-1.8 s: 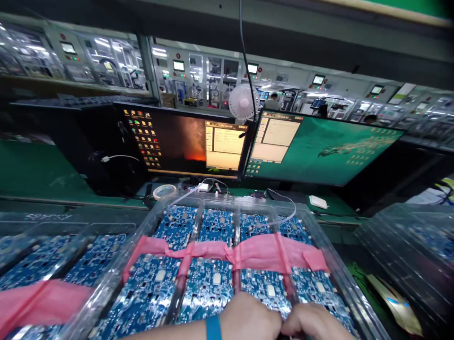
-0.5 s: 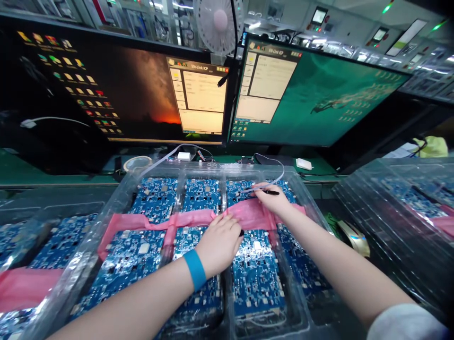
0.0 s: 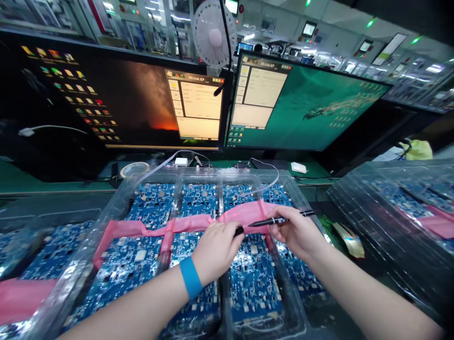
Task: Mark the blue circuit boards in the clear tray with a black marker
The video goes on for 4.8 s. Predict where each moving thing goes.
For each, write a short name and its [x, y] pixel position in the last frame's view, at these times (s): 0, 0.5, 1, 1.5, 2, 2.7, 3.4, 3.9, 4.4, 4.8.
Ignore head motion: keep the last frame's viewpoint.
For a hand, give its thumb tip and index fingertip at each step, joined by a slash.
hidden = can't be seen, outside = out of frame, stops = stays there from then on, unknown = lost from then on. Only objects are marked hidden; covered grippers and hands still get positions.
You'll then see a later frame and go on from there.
black marker pen: [282, 219] [275, 232] [277, 248] [250, 244] [256, 244] [234, 205] [240, 208] [239, 208] [237, 209] [235, 211]
black marker cap: [238, 230] [242, 237] [246, 255] hidden hidden [226, 224] [230, 226] [229, 226] [227, 226] [225, 228]
white programming cable: [277, 172] [277, 172] [277, 172] [272, 170] [267, 171] [278, 193] [260, 205] [253, 205] [258, 201] [258, 201]
gold computer mouse: [349, 240] [349, 240] [349, 240] [349, 240] [349, 240] [349, 240] [349, 240] [349, 240] [343, 238] [340, 237]
left hand: [242, 235]/[242, 228] [244, 243]/[247, 237] [247, 262]/[256, 251] [227, 247]/[237, 239] [229, 247]/[237, 242] [231, 224]/[232, 227] [235, 227]/[233, 221] [235, 227]/[234, 221] [233, 228]/[234, 227] [230, 229]/[233, 224]
right hand: [277, 207]/[268, 216] [258, 222]/[250, 228] [258, 239]/[238, 236] [231, 202]/[235, 200] [232, 196]/[234, 202] [247, 229]/[254, 244] [244, 257]/[245, 266] [243, 265]/[244, 267] unknown

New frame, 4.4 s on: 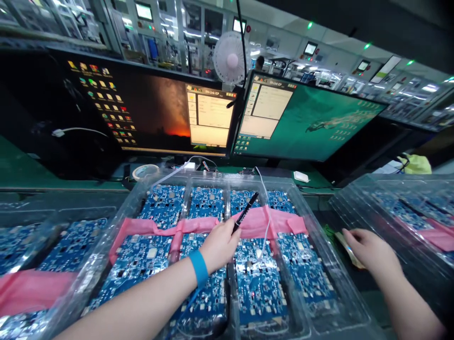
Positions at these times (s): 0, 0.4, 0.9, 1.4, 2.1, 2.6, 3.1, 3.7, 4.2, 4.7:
black marker pen: [245, 212] [243, 214] [244, 218] [272, 290] [222, 233] [196, 203] [186, 193] [195, 194] [218, 213] [211, 221]
black marker cap: [235, 229] [233, 230] [233, 232] hidden hidden hidden hidden hidden [177, 221] [184, 229]
left hand: [241, 231]/[241, 230] [239, 231]/[241, 226] [238, 233]/[241, 231] [268, 293]/[253, 280] [262, 306]/[243, 276] [174, 226]/[171, 230] [176, 232]/[174, 234] [178, 229]/[175, 232] [177, 226]/[181, 220] [185, 236]/[189, 227]

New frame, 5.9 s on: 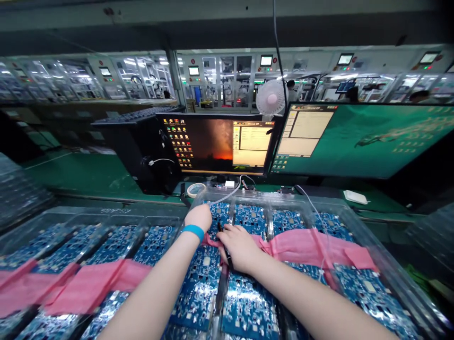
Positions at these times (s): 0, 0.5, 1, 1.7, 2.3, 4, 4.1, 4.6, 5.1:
black marker pen: [226, 248] [225, 248] [222, 313] [224, 333] [224, 330] hidden hidden hidden [340, 331]
black marker cap: [219, 229] [221, 227] [208, 273] [211, 291] [211, 289] hidden hidden hidden hidden
white programming cable: [227, 195] [226, 191] [224, 219] [227, 222] [229, 224] [237, 212] stops
left hand: [212, 213]/[207, 212] [210, 208]/[205, 209] [189, 249]/[186, 253] [191, 262]/[189, 272] [195, 264]/[191, 270] [312, 331]/[304, 322] [313, 332]/[304, 321] [327, 332]/[318, 316] outside/[308, 316]
right hand: [221, 249]/[217, 239] [220, 251]/[218, 238] [215, 313]/[209, 291] outside/[211, 318] outside/[213, 317] unknown

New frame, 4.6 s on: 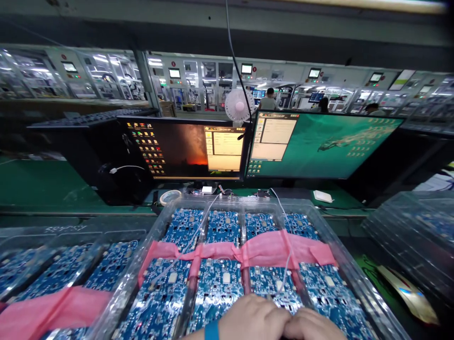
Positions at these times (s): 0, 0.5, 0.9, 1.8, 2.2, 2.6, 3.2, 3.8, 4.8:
black marker pen: hidden outside [327, 306] [359, 309] [330, 301] [317, 328] [278, 267] [285, 286] [282, 285]
black marker cap: hidden hidden [270, 301] [277, 300] [267, 284] [277, 317] [258, 275] [263, 294] [260, 292]
white programming cable: [288, 231] [288, 231] [288, 231] [288, 231] [288, 231] [288, 231] [287, 224] [276, 230] [329, 224]
left hand: outside/[280, 326] outside/[271, 328] [270, 308]/[268, 308] [279, 309]/[280, 301] [271, 293]/[274, 286] [281, 330]/[297, 333] [259, 280]/[259, 278] [263, 302]/[261, 302] [264, 297]/[266, 294]

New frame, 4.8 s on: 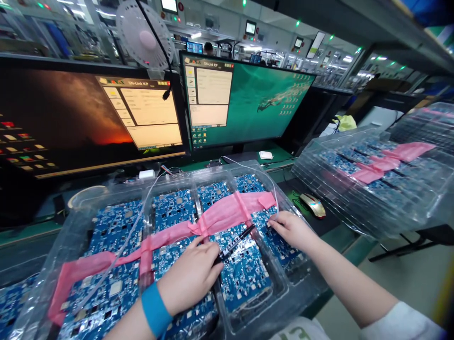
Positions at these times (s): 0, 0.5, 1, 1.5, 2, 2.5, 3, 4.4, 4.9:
black marker pen: [236, 244] [237, 243] [237, 245] [235, 246] [232, 243] [231, 241] [232, 244] [159, 272] [141, 279]
black marker cap: [218, 260] [218, 259] [219, 260] [216, 262] [215, 261] [214, 260] [214, 262] outside outside
left hand: [221, 262]/[223, 258] [222, 263]/[223, 258] [221, 264]/[222, 261] [219, 266]/[221, 262] [219, 266]/[223, 256] [218, 269]/[221, 260] [218, 269]/[217, 262] outside outside
right hand: [271, 222]/[270, 227] [271, 223]/[269, 228] [267, 227]/[268, 229] [274, 222]/[278, 226] [304, 205]/[303, 201] [299, 204]/[298, 204] [305, 191]/[301, 186] [140, 275]/[132, 291] [120, 284]/[114, 295]

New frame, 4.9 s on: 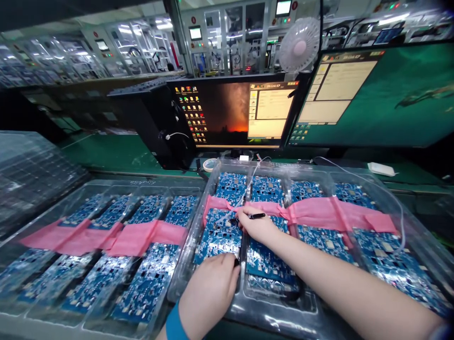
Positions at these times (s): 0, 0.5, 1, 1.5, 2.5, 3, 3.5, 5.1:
black marker pen: [249, 217] [284, 233] [285, 263] [288, 303] [238, 274] [286, 306] [362, 313] hidden
black marker cap: [236, 263] [230, 257] [250, 274] [245, 293] [226, 250] [258, 263] [321, 263] hidden
white programming cable: [246, 191] [246, 191] [246, 191] [246, 191] [242, 190] [264, 188] [270, 188] [291, 186]
left hand: [235, 267]/[238, 270] [233, 262]/[234, 249] [248, 279]/[254, 269] [240, 283]/[245, 265] [219, 220]/[213, 228] [252, 221]/[247, 226] [261, 223]/[259, 227] [283, 224]/[267, 224]
right hand: [239, 213]/[234, 218] [271, 223]/[261, 232] [270, 249]/[255, 257] [266, 310]/[237, 285] [228, 285]/[232, 265] [274, 320]/[260, 285] [350, 311]/[325, 277] unknown

